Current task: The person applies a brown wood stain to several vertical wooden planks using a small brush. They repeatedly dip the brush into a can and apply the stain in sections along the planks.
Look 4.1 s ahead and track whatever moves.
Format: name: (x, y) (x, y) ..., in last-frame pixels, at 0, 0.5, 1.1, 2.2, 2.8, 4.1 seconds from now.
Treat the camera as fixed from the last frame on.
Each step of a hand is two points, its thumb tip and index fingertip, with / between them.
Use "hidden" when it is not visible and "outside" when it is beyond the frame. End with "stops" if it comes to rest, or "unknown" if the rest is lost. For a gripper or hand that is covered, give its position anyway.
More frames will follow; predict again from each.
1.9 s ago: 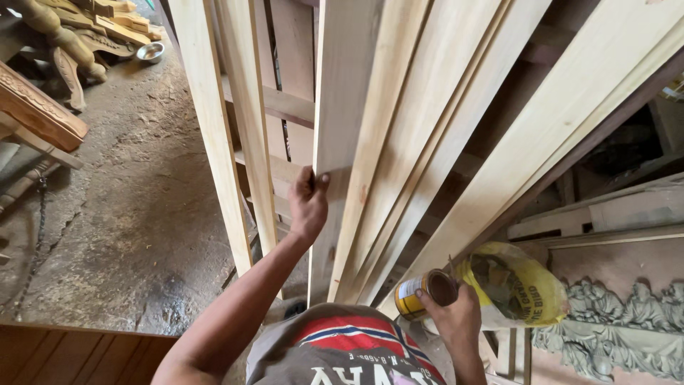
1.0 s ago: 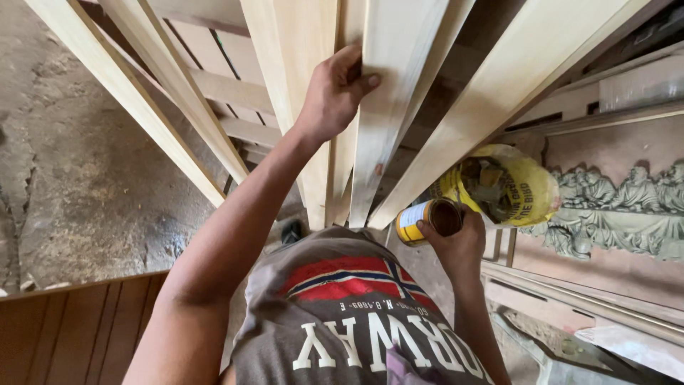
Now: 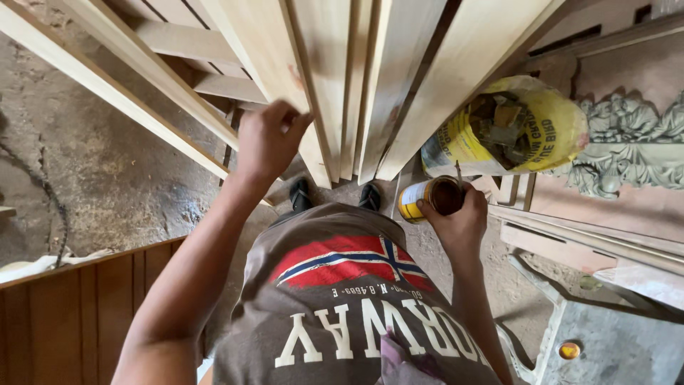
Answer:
yellow can of brown stain: (431, 199) (397, 198) (268, 207) (260, 203) (246, 235) (359, 259)
small black-handled applicator blade: (460, 178) (428, 179) hidden (288, 191) (275, 232) (401, 256)
pale wooden plank: (150, 66) (150, 66) (150, 66) (150, 66) outside (373, 10)
left hand: (310, 114)/(296, 119) (268, 150)/(259, 131) (60, 94)/outside (64, 45)/outside outside/(66, 11) (282, 105)/(288, 114)
right hand: (420, 204)/(457, 189) (386, 205)/(427, 186) (256, 206)/(291, 199) (250, 205)/(286, 203) (233, 233)/(270, 237) (350, 257)/(389, 254)

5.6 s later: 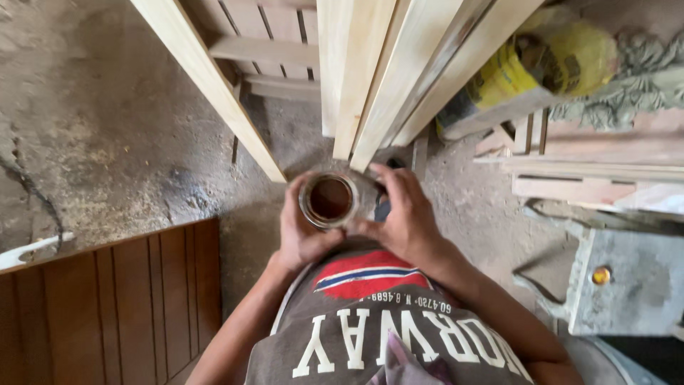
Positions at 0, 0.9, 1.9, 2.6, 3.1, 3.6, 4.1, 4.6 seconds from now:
yellow can of brown stain: (332, 200) (307, 186) (326, 190) (339, 196) (388, 139) (391, 107) (398, 109) (417, 98)
small black-handled applicator blade: (384, 199) (430, 116) (430, 58) (419, 81) (427, 111) (451, 105) (593, 52) hidden
left hand: (347, 228)/(312, 172) (336, 205)/(285, 161) (359, 198)/(302, 175) (372, 203)/(314, 181) (403, 163)/(361, 115) (407, 145)/(370, 78) (422, 147)/(380, 68) (451, 133)/(390, 36)
right hand: (355, 222)/(379, 170) (440, 131)/(438, 118) (434, 74)/(427, 58) (425, 93)/(418, 82) (447, 107)/(439, 101) (477, 115)/(471, 102) (623, 70)/(636, 51) unknown

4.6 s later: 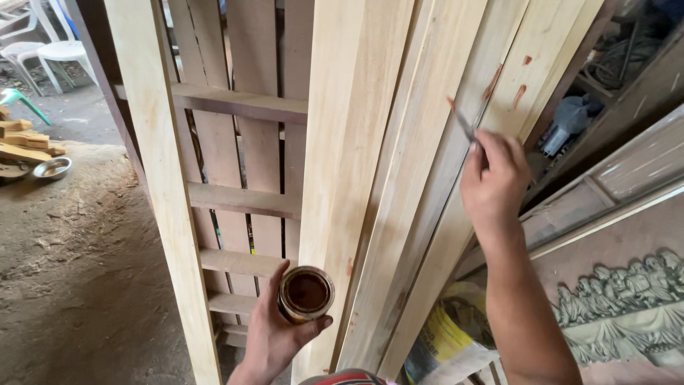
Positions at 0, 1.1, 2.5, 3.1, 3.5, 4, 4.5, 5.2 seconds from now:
yellow can of brown stain: (306, 294) (305, 271) (313, 267) (324, 264) (320, 266) (322, 262) (316, 266) (345, 275)
small black-handled applicator blade: (466, 126) (440, 28) outside outside (464, 15) (405, 111) (358, 188) (365, 233)
left hand: (329, 317)/(290, 260) (331, 293)/(293, 243) (337, 288)/(302, 237) (347, 288)/(319, 240) (343, 291)/(310, 241) (348, 287)/(307, 242) (344, 292)/(295, 244) (371, 300)/(333, 262)
right hand: (475, 145)/(477, 130) (453, 51)/(447, 31) outside outside outside (349, 64)/(346, 57) (376, 189)/(366, 182) (383, 237)/(371, 227)

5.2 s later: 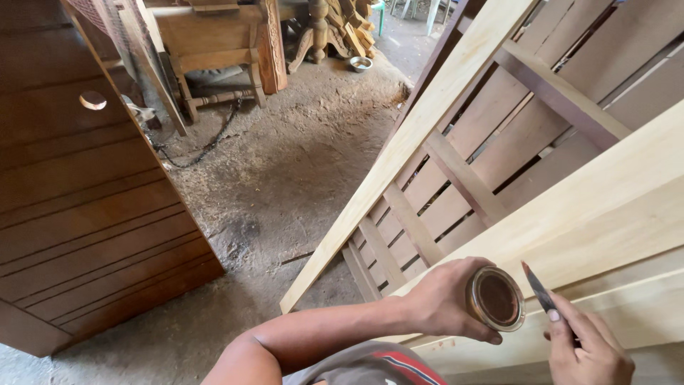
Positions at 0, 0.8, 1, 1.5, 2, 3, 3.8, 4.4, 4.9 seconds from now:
yellow can of brown stain: (494, 299) (480, 307) (476, 307) (462, 287) (405, 307) outside outside outside (475, 323)
small black-handled applicator blade: (542, 293) (556, 300) (553, 306) (515, 331) (442, 338) outside outside outside hidden
pale wooden plank: (620, 312) (620, 312) (620, 312) (620, 312) (620, 312) (620, 312) (662, 321) outside outside
left hand: (496, 341)/(493, 279) (485, 345)/(481, 279) (482, 344)/(478, 281) (462, 316)/(463, 262) (390, 328)/(417, 286) outside (618, 350)/(586, 284) outside (458, 337)/(496, 304)
right hand: (556, 316)/(555, 295) (568, 327)/(570, 313) (567, 331)/(567, 316) (512, 350)/(504, 343) (424, 340)/(437, 346) outside outside outside (460, 325)/(499, 327)

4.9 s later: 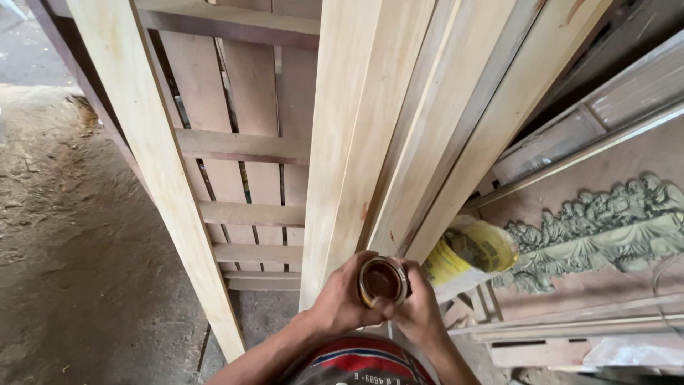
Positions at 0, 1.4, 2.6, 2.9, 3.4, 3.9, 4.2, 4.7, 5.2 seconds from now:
yellow can of brown stain: (382, 282) (368, 245) (367, 246) (363, 245) (367, 235) (362, 227) (363, 236) (433, 262) (455, 269)
small black-handled applicator blade: hidden (459, 119) (494, 13) outside (465, 65) (371, 199) (377, 213) (478, 248) (502, 244)
pale wooden plank: (440, 118) (440, 118) (440, 118) (440, 118) (440, 118) (440, 118) (440, 118) (418, 145) (432, 136)
left hand: (387, 311)/(376, 252) (391, 268)/(354, 222) (389, 265)/(352, 222) (387, 264)/(351, 222) (391, 254)/(353, 211) (375, 252)/(336, 193) (370, 270)/(349, 200) (400, 180)/(383, 161) (418, 184)/(407, 181)
right hand: (378, 297)/(392, 260) (467, 140)/(466, 119) (507, 45)/(504, 23) (510, 14)/outside (479, 86)/(475, 72) (350, 255)/(374, 204) (349, 257)/(378, 218) (429, 260)/(457, 243) (454, 265)/(479, 247)

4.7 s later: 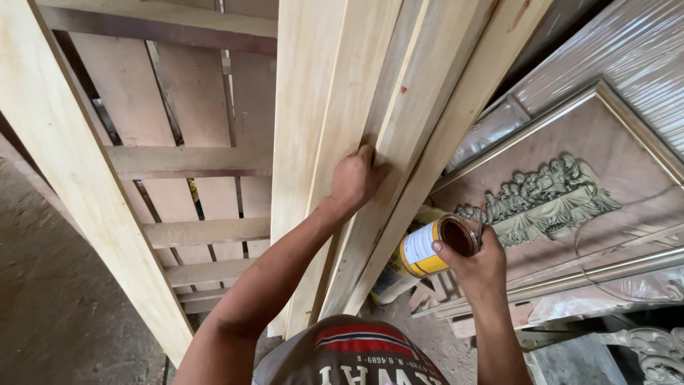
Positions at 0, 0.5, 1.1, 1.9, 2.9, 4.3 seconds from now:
yellow can of brown stain: (439, 245) (459, 248) (462, 230) (447, 197) (453, 201) (453, 203)
small black-handled applicator blade: (480, 225) (498, 217) (495, 197) (473, 173) (488, 115) (478, 115)
pale wooden plank: (404, 134) (421, 123) (421, 119) (477, 89) stops
left hand: (391, 171)/(371, 154) (410, 172)/(401, 171) (425, 180)/(390, 145) (452, 230)/(427, 175) (454, 234)/(438, 181) (454, 235)/(439, 183)
right hand: (437, 244)/(457, 223) (458, 245)/(476, 223) (461, 228)/(475, 207) (451, 191)/(470, 163) (481, 122)/(471, 104) (487, 116)/(475, 99)

